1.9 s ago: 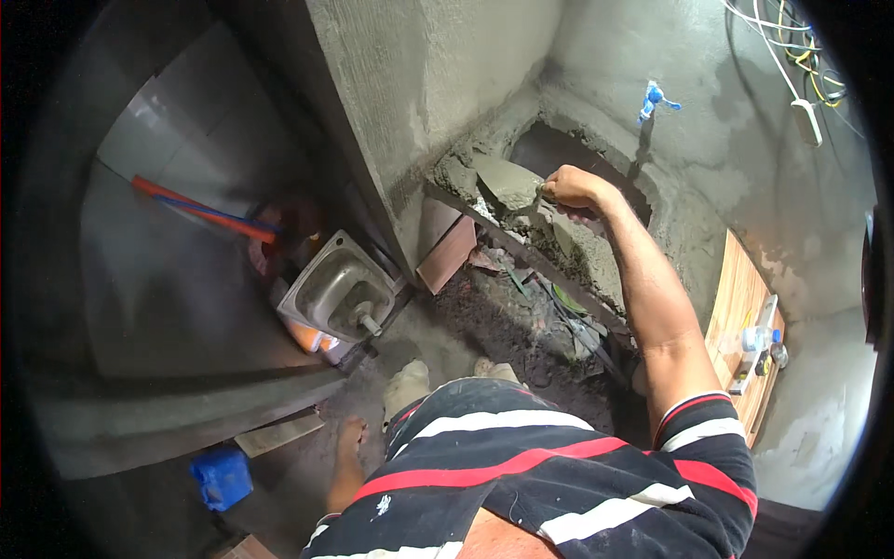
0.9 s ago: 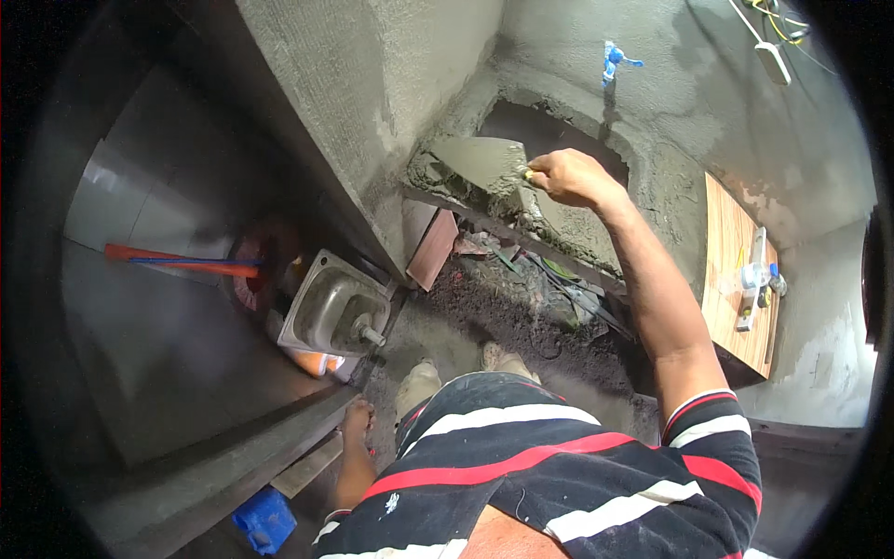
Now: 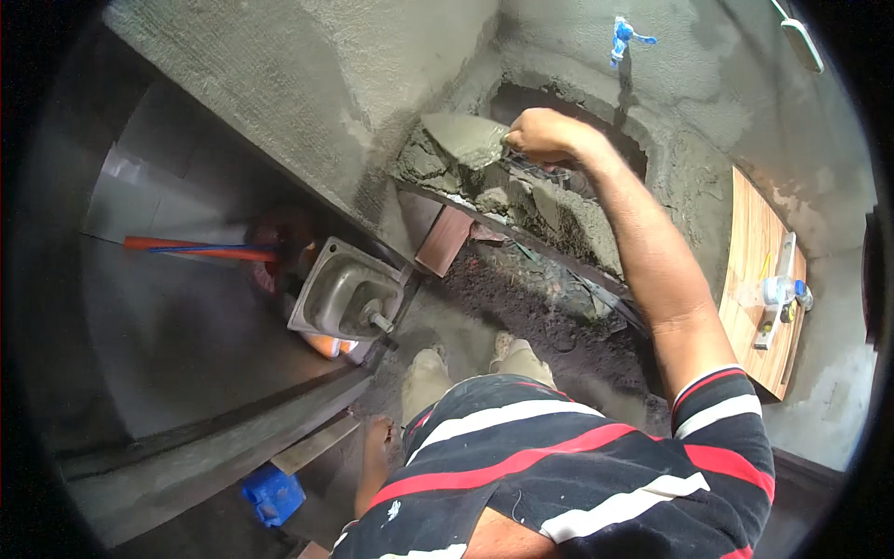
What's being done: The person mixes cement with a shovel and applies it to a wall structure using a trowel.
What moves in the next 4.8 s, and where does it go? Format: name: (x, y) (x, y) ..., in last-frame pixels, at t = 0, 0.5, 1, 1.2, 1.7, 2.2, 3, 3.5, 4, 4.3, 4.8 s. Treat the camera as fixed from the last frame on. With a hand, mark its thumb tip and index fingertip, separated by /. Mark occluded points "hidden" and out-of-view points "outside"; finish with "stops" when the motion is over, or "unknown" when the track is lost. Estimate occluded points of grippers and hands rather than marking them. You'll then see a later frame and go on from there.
pointed trowel with yellow handle: (478, 141) (499, 158) (516, 243) (488, 236) (430, 197) (628, 306) (686, 340) (690, 340) (638, 288) (571, 248) (482, 194)
left hand: (391, 420)/(391, 423) (358, 370)/(358, 372) (347, 320)/(347, 316) (347, 344)/(348, 340) (335, 354)/(335, 353) (360, 318)/(362, 315) (361, 379)/(363, 377) (342, 361)/(343, 362) (340, 361)/(342, 360) (338, 358)/(339, 359) (330, 352)/(332, 350)
right hand: (515, 144)/(533, 159) (500, 204)/(501, 196) (501, 284)/(499, 283) (490, 273)/(483, 272) (428, 231)/(429, 237) (605, 342)/(610, 341) (688, 376)/(686, 376) (702, 375)/(693, 381) (646, 323)/(638, 325) (582, 279)/(575, 290) (494, 221)/(488, 235)

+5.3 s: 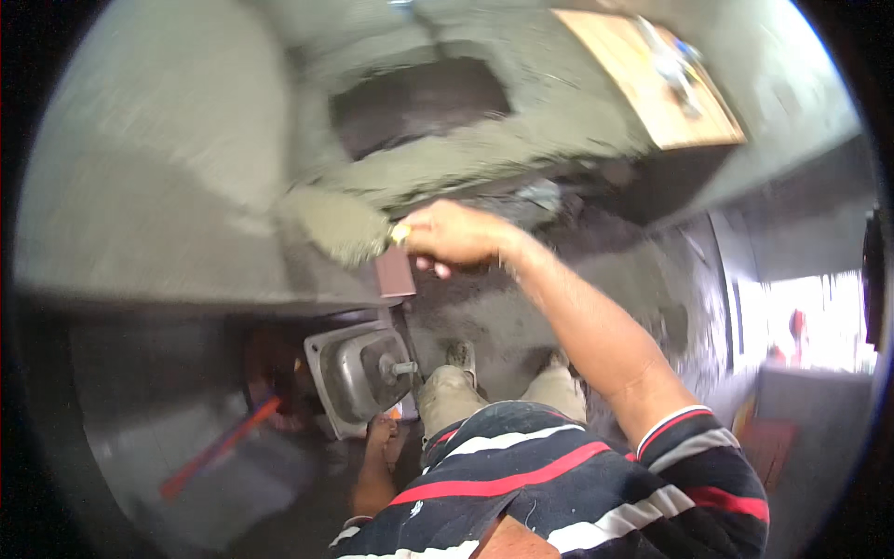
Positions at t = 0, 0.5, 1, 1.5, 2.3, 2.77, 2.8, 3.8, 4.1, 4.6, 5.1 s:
pointed trowel with yellow handle: (352, 228) (627, 376) (640, 356) (603, 402) (640, 368) (690, 353) (691, 340) (321, 119) (356, 85) (358, 71) (316, 102)
left hand: (391, 420)/(391, 417) (428, 379)/(424, 378) (496, 381)/(476, 398) (502, 370)/(484, 385) (506, 372)/(493, 384) (493, 369)/(478, 378) (489, 369)/(474, 377) (410, 423)/(414, 429) (445, 406)/(450, 411) (434, 378)/(429, 383) (418, 403)/(419, 403)
right hand: (403, 246)/(414, 261) (620, 394)/(619, 399) (634, 363)/(627, 367) (600, 404)/(590, 409) (638, 379)/(632, 381) (686, 363)/(681, 373) (688, 357)/(683, 367) (344, 148)/(343, 143) (404, 83)/(402, 82) (391, 81)/(398, 86) (321, 135)/(324, 140)

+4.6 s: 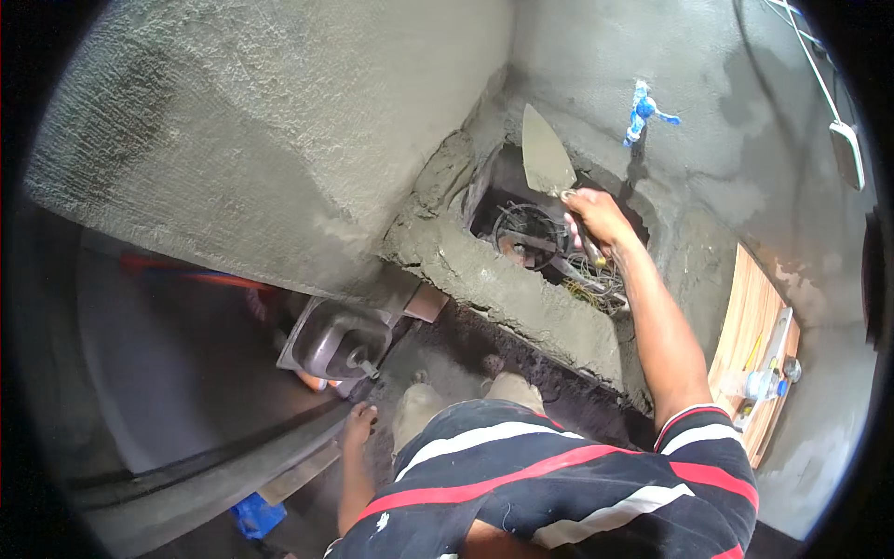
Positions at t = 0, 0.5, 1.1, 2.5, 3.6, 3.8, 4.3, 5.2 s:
pointed trowel with yellow handle: (552, 165) (497, 148) (425, 200) (494, 204) (536, 132) (509, 144) (461, 213) (512, 165)
left hand: (375, 409)/(369, 405) (349, 407)/(350, 405) (327, 409)/(327, 410) (355, 423)/(353, 427) (363, 438)/(362, 440) (355, 430)/(353, 432) (334, 413)/(334, 412) (352, 423)/(350, 423)
right hand: (566, 204)/(567, 212) (473, 180)/(473, 186) (420, 206)/(418, 210) (542, 220)/(546, 213) (561, 149)/(563, 155) (545, 157)/(541, 168) (503, 225)/(504, 235) (547, 180)/(556, 177)

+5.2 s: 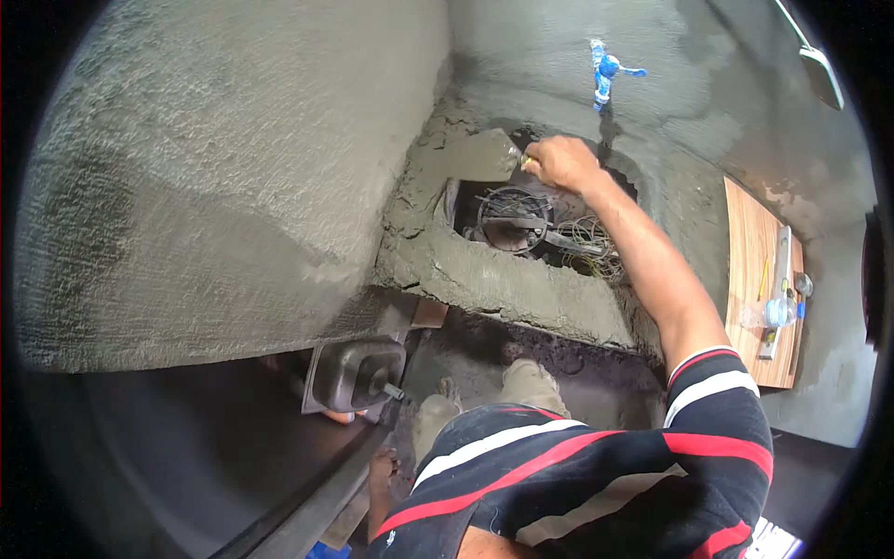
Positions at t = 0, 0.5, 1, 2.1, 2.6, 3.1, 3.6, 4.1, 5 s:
pointed trowel with yellow handle: (489, 158) (508, 108) (480, 131) (441, 273) (504, 140) (511, 235) (717, 265) (717, 280) (722, 336)
left hand: (392, 449)/(390, 449) (407, 459)/(405, 461) (396, 447)/(397, 451) (374, 433)/(374, 433) (381, 438)/(379, 439) (408, 443)/(412, 443) (403, 393)/(402, 389) (404, 400)/(405, 396) (426, 428)/(424, 421)
right hand: (528, 166)/(536, 159) (542, 112)/(546, 110) (514, 134)/(516, 149) (486, 277)/(509, 279) (526, 159)/(530, 171) (565, 252)/(567, 252) (713, 310)/(713, 311) (726, 310)/(732, 306) (553, 517)/(556, 510)

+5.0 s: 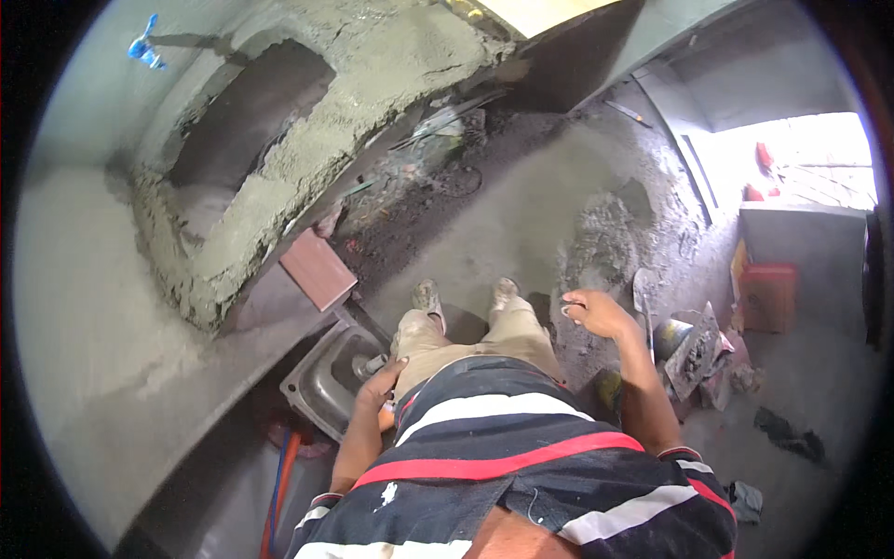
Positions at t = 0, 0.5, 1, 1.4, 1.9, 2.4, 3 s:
green-handled brush: (348, 196) (348, 196) (348, 196) (348, 196) (342, 190) (345, 192) (350, 217)
left hand: (401, 362)/(403, 357) (407, 372)/(401, 372) (397, 241)/(389, 236) (373, 193)/(366, 188) (367, 203)/(366, 190) (385, 221)/(381, 216) (378, 219)/(375, 218)
right hand: (569, 310)/(568, 299) (605, 315)/(602, 310) (535, 322)/(541, 306) (504, 309)/(509, 291) (495, 305)/(501, 292) (496, 300)/(502, 289) (525, 304)/(531, 296)

